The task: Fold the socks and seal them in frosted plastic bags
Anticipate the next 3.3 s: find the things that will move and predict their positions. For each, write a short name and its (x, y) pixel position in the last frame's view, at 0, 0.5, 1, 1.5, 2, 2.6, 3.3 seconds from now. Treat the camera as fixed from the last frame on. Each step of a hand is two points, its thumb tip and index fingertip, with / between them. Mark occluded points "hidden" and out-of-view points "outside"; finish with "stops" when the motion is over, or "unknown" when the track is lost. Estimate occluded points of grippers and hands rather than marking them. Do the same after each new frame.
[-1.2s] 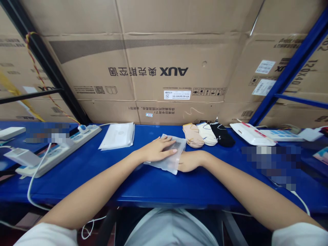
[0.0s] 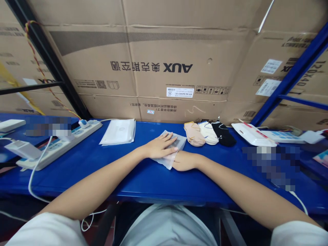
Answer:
frosted bag with dark socks: (168, 150) (167, 149) (167, 149) (167, 146) (174, 126) (172, 133) (174, 154)
left hand: (177, 150)/(178, 138) (175, 148)/(178, 137) (176, 149)/(179, 137) (174, 157)/(176, 135) (164, 128)/(168, 122) (166, 128)/(164, 126) (169, 135)/(168, 138)
right hand: (168, 161)/(156, 164) (173, 152)/(164, 151) (171, 153)/(162, 150) (176, 148)/(170, 145) (185, 124)/(184, 120) (180, 126)/(180, 126) (185, 125)/(177, 137)

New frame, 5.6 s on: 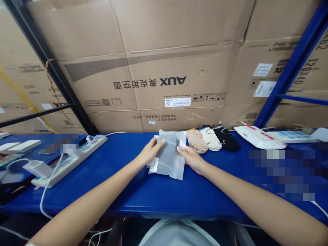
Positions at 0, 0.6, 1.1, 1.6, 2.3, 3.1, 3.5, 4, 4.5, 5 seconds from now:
frosted bag with dark socks: (169, 154) (125, 144) (127, 145) (123, 143) stops
stack of frosted bags: (155, 154) (162, 152) (161, 152) (160, 150) (153, 146) stops
beige socks with yellow trim: (196, 141) (196, 141) (196, 141) (196, 141) (189, 146) (192, 149) stops
left hand: (165, 141)/(163, 143) (129, 134)/(124, 130) (137, 140)/(131, 131) (161, 142)/(163, 137) (171, 149)/(171, 147) (173, 151)/(172, 153) (172, 152)/(172, 153) (172, 152)/(172, 153) (172, 152)/(172, 153) (178, 148)/(174, 149)
right hand: (175, 148)/(172, 148) (176, 153)/(173, 153) (173, 173)/(168, 158) (171, 161)/(169, 154) (183, 148)/(187, 148) (183, 146)/(185, 149) (182, 148)/(184, 149) (180, 148)/(183, 148) (180, 150)/(183, 148) (185, 142)/(188, 140)

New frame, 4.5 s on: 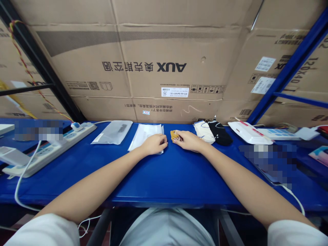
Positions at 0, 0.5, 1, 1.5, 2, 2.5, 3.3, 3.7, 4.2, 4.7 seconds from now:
beige socks with yellow trim: (184, 141) (186, 141) (180, 145) (177, 154) (178, 158) (179, 157) (177, 160) (175, 159) (178, 156) (176, 158)
left hand: (166, 144)/(165, 145) (172, 140)/(168, 141) (168, 130)/(171, 127) (171, 133)/(175, 132) (174, 134)/(178, 130) (173, 131)/(175, 133) (171, 132)/(175, 138) (170, 129)/(175, 132) (160, 136)/(156, 141) (156, 137)/(153, 139)
right hand: (174, 142)/(177, 140) (179, 134)/(182, 133) (173, 134)/(172, 134) (171, 137)/(170, 139) (171, 141)/(172, 140) (176, 132)/(175, 136) (171, 135)/(171, 145) (170, 141)/(167, 143) (174, 136)/(172, 137) (172, 139)/(169, 140)

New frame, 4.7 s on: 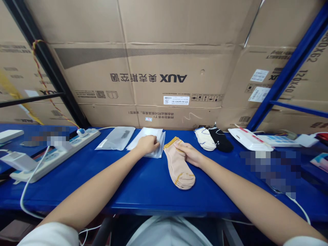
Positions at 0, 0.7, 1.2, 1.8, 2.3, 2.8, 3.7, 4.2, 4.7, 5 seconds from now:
frosted bag with brown logo: hidden (154, 150) (150, 147) (161, 154) (163, 149) (170, 135) (178, 133) (178, 134) (179, 135) (181, 137)
left hand: (158, 143)/(155, 145) (164, 151)/(161, 150) (156, 142)/(155, 146) (174, 148)/(179, 147) (172, 142)/(175, 145) (177, 149)/(175, 151) (180, 145)/(178, 135) (176, 138)/(177, 134) (175, 137)/(178, 133) (179, 142)/(179, 134)

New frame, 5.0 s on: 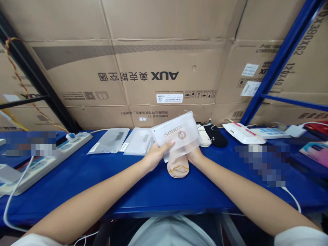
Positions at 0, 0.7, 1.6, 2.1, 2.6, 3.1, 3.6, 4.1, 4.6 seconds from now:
beige socks with yellow trim: (178, 162) (181, 162) (175, 139) (176, 139) (176, 138) (178, 140) (173, 142) (169, 143) (169, 153)
frosted bag with brown logo: (176, 136) (176, 141) (172, 135) (173, 135) (173, 135) (172, 140) (167, 142) (167, 143) (171, 151)
left hand: (174, 141)/(174, 133) (172, 139)/(172, 134) (163, 138)/(166, 141) (164, 140)/(162, 145) (164, 141)/(164, 143) (177, 146)/(176, 151) (179, 150)/(178, 154) (162, 134)/(168, 137) (170, 140)/(174, 143)
right hand: (179, 134)/(179, 125) (178, 135)/(177, 131) (174, 137)/(172, 141) (176, 137)/(174, 138) (177, 136)/(175, 135) (175, 140)/(175, 141) (173, 143)/(175, 143) (177, 151)/(180, 152) (172, 163)/(168, 159)

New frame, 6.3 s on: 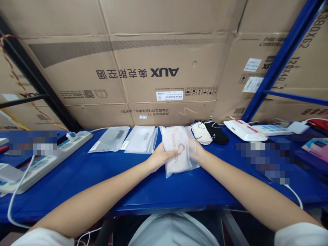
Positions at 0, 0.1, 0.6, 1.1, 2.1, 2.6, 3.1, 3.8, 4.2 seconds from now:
beige socks with yellow trim: (177, 150) (176, 149) (175, 147) (173, 152) (171, 146) (175, 149) (175, 150) (178, 138) (177, 144)
frosted bag with brown logo: (178, 150) (177, 150) (176, 147) (175, 152) (171, 146) (177, 150) (177, 150) (171, 141) (173, 145)
left hand: (182, 151)/(179, 141) (179, 147)/(177, 140) (176, 142)/(175, 139) (169, 134)/(171, 135) (167, 135)/(164, 129) (184, 164)/(184, 144) (182, 172)/(185, 145) (176, 147)/(179, 135) (175, 155)/(180, 140)

